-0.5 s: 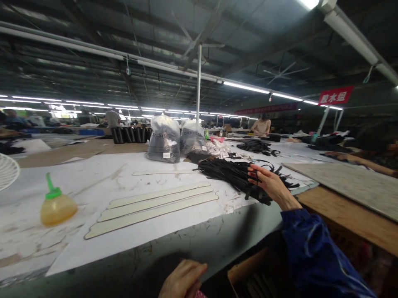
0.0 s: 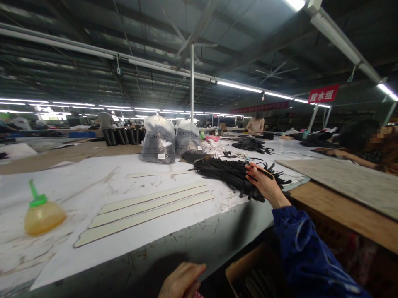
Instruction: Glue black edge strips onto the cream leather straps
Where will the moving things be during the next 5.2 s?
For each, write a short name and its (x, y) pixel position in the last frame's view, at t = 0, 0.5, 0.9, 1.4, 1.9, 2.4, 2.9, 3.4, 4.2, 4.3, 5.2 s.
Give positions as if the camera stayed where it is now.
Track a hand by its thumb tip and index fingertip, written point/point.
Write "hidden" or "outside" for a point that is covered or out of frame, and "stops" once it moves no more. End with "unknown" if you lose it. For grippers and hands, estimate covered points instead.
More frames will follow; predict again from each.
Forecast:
black edge strip: (256, 172) (264, 245) (178, 251) (167, 223) (139, 240) (135, 239) (132, 241) (131, 243) stops
right hand: (252, 167)/(249, 164) (266, 233)/(250, 212) (187, 247)/(171, 239) (137, 227)/(128, 223) (92, 237)/(84, 239) (88, 242)/(82, 245) (83, 243)/(75, 251) (82, 244)/(78, 254) (88, 241)/(79, 251) stops

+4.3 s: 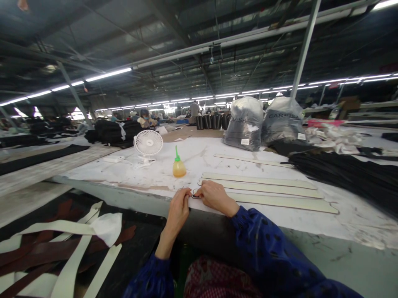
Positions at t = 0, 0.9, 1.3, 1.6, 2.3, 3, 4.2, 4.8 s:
black edge strip: (224, 209) (225, 210) (249, 209) (255, 213) (255, 216) (255, 217) (252, 198) (251, 202)
left hand: (187, 195)/(192, 192) (188, 196)/(194, 192) (188, 198)/(199, 193) (187, 200)/(200, 194) (189, 198)/(199, 194) (193, 196)/(199, 196) (209, 199)/(224, 196) (211, 199)/(224, 198)
right hand: (201, 193)/(195, 197) (201, 193)/(196, 198) (217, 190)/(212, 191) (226, 194)/(217, 194) (226, 195)/(216, 197) (227, 195)/(217, 197) (255, 195)/(245, 195) (256, 199)/(245, 201)

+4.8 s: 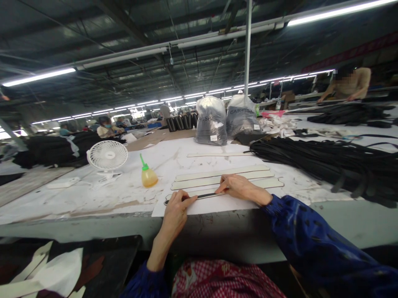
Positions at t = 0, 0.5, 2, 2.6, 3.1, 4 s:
black edge strip: (221, 194) (219, 193) (213, 195) stops
left hand: (184, 201)/(198, 197) (205, 189)/(212, 188) (235, 188)/(244, 187) (237, 190)/(250, 186) stops
right hand: (224, 190)/(216, 195) (225, 190)/(215, 196) (249, 188)/(242, 189) (279, 181)/(271, 181) (281, 181)/(276, 180) (282, 175)/(280, 175)

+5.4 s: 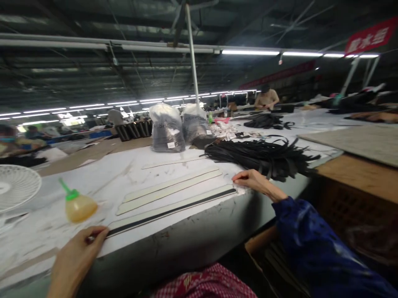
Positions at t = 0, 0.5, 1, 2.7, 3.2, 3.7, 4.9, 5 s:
cream leather strap: (172, 190) (172, 190) (172, 190) (172, 190) (172, 190) (172, 190) (183, 197) (183, 196)
black edge strip: hidden hidden hidden hidden (270, 126) hidden (189, 197) (176, 204)
right hand: (233, 182)/(232, 181) (233, 186)/(230, 186) (233, 185)/(231, 182) (273, 201)/(275, 208) (265, 136)/(259, 138) unknown

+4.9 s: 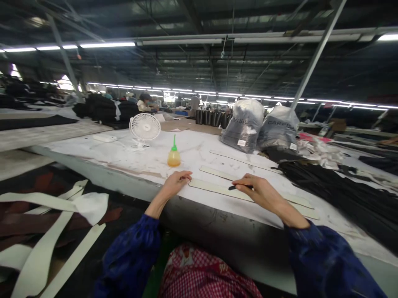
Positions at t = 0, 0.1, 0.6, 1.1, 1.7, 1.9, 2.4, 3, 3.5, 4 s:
black edge strip: (264, 203) (245, 199) (219, 199) (219, 201) (218, 200) (218, 200) (218, 200) (217, 199) (247, 211) (248, 215)
left hand: (188, 179)/(192, 174) (188, 180)/(193, 174) (188, 182)/(193, 174) (188, 182)/(193, 174) (180, 178)/(187, 175) (186, 182)/(190, 177) (186, 182)/(191, 177) (185, 183)/(194, 181) (185, 185)/(197, 182) (187, 185)/(198, 186)
right hand: (236, 185)/(231, 185) (217, 181)/(213, 181) (197, 180)/(193, 181) (195, 183)/(192, 184) (196, 182)/(192, 184) (196, 182)/(192, 184) (196, 183)/(192, 183) (196, 182)/(194, 182) (219, 187)/(212, 186) (220, 189)/(211, 188)

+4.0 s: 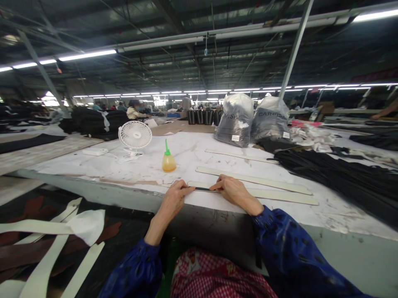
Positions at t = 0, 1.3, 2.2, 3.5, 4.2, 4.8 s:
black edge strip: (249, 211) (250, 205) (250, 196) (249, 189) (245, 194) (238, 194)
left hand: (185, 189)/(196, 189) (204, 188)/(212, 185) (205, 190)/(217, 191) (232, 191)/(239, 191) (233, 190)/(241, 194) (254, 190)/(263, 193)
right hand: (218, 188)/(209, 189) (227, 187)/(217, 187) (248, 193)/(237, 197) (256, 188)/(250, 189) (273, 195)/(262, 194) (272, 196)/(262, 197)

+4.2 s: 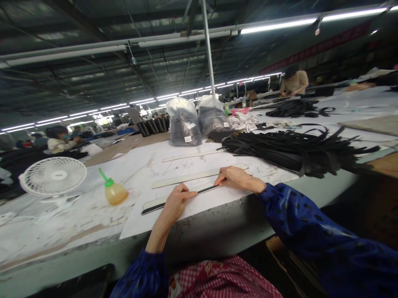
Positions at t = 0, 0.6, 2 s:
black edge strip: (201, 191) (195, 194) (191, 196)
left hand: (189, 193)/(198, 193) (207, 185)/(214, 184) (209, 188)/(221, 184)
right hand: (222, 182)/(215, 184) (221, 183)/(215, 187) (250, 172)/(246, 170)

